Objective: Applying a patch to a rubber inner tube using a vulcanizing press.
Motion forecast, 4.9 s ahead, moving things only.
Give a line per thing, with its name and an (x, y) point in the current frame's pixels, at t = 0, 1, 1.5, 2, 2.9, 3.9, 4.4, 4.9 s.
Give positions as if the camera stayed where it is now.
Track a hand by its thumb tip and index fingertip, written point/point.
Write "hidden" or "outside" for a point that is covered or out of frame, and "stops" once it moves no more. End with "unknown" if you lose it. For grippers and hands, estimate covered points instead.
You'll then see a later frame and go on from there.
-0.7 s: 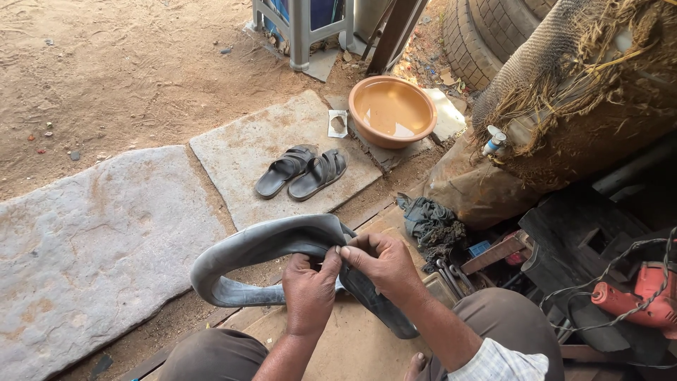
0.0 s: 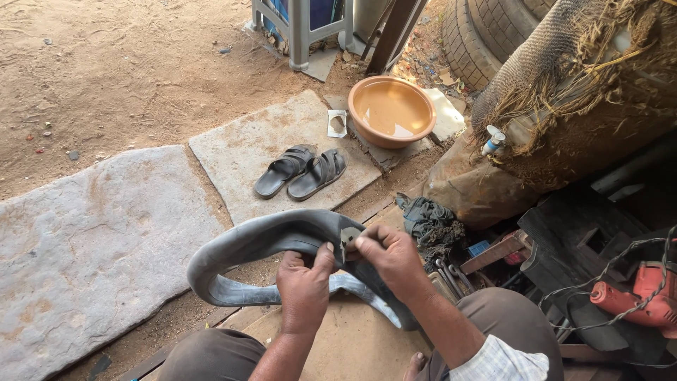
dark gray rubber inner tube: (299, 229) (292, 220) (286, 226) (285, 226) (286, 225) (282, 228) (283, 229) (283, 236)
left hand: (329, 246)/(328, 249) (333, 252)/(322, 234) (336, 250)/(331, 244) (333, 248)/(328, 244) (337, 249)/(327, 246) (336, 244)/(334, 240) (336, 247)/(322, 239) (337, 253)/(329, 246)
right hand: (358, 242)/(354, 245) (341, 263)/(339, 229) (340, 263)/(333, 247) (344, 256)/(335, 247) (348, 248)/(344, 243) (348, 246)/(345, 245) (351, 248)/(346, 252) (351, 251)/(345, 250)

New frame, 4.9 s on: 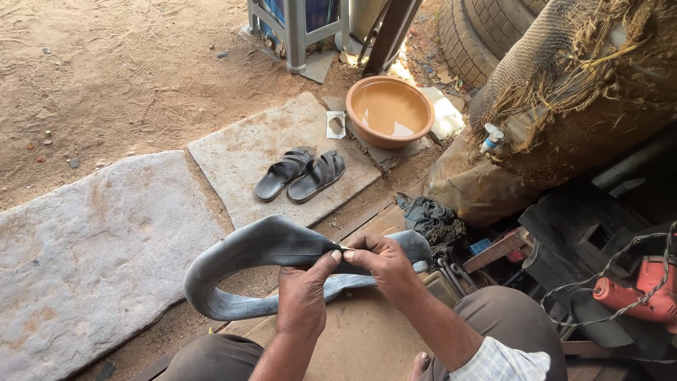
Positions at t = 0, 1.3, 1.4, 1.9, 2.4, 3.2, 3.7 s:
dark gray rubber inner tube: (281, 240) (281, 241) (281, 240) (285, 240) (285, 240) (289, 233) (280, 224)
left hand: (336, 256)/(327, 249) (334, 253)/(326, 249) (334, 253)/(327, 249) (337, 257)/(329, 248) (336, 257)/(329, 248) (311, 254)/(311, 237) (303, 242)/(304, 226)
right hand: (349, 254)/(344, 253) (346, 256)/(348, 244) (346, 255)/(348, 243) (351, 247)/(348, 248) (359, 236)/(353, 239) (366, 234)/(363, 211) (367, 240)/(359, 232)

